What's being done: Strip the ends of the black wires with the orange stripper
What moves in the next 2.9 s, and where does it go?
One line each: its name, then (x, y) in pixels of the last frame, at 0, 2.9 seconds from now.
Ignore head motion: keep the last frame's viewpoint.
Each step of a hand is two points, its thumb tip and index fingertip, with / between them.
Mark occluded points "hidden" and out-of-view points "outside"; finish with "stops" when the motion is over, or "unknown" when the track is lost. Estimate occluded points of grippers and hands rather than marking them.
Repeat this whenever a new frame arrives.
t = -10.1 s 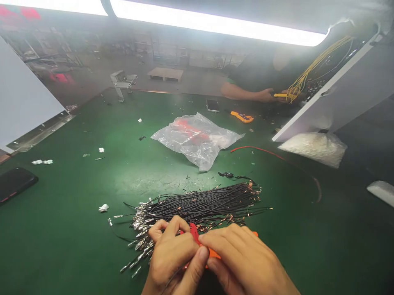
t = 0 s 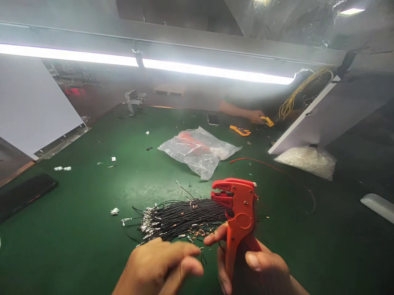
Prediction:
single black wire: (215, 243) (146, 221)
left hand: (196, 265)/(199, 259) (168, 223)/(170, 235)

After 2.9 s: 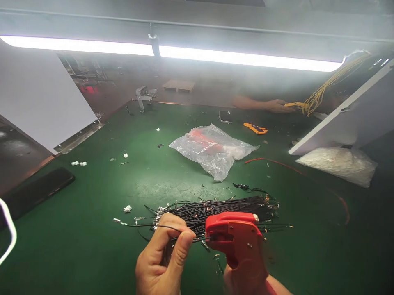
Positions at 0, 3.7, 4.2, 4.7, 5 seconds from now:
single black wire: (164, 227) (180, 224) (182, 224) (179, 223) (175, 221)
left hand: (188, 232)/(190, 245) (186, 209)/(183, 231) (188, 210)/(191, 222) (184, 210)/(184, 226) (174, 206)/(177, 218)

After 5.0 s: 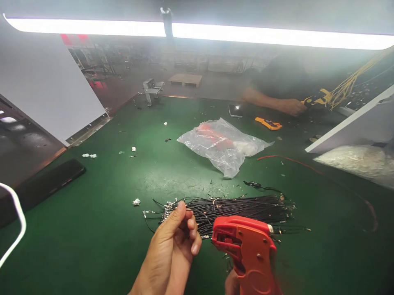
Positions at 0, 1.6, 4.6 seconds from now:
orange and red wire stripper: (251, 256) (313, 252) hidden
single black wire: (185, 218) (236, 264) (213, 233)
left hand: (183, 202)/(188, 215) (224, 247)/(225, 225) (196, 229)/(208, 224)
right hand: outside outside/(253, 269) unknown

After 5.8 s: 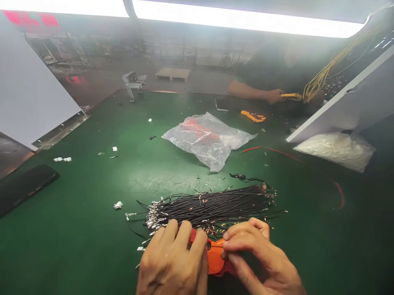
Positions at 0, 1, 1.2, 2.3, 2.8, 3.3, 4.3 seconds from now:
orange and red wire stripper: (215, 256) (215, 256) (215, 256) (215, 256) (215, 256) (215, 256) (267, 216)
single black wire: (213, 246) (219, 244) (215, 247) hidden hidden hidden (176, 224)
left hand: (193, 243)/(200, 244) (209, 256)/(218, 253) (209, 257)/(218, 263) (199, 243)/(207, 240) (192, 231)/(200, 234) (187, 231)/(194, 228) (170, 225)/(175, 223)
right hand: (233, 253)/(225, 249) (238, 244)/(230, 247) (240, 245)/(233, 251) unknown

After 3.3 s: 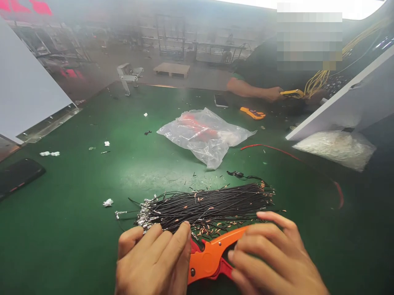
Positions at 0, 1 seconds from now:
orange and red wire stripper: (213, 256) (267, 216)
left hand: (178, 232)/(186, 229) (158, 226)/(164, 224)
right hand: (234, 257)/(232, 259) (273, 278)/(248, 233)

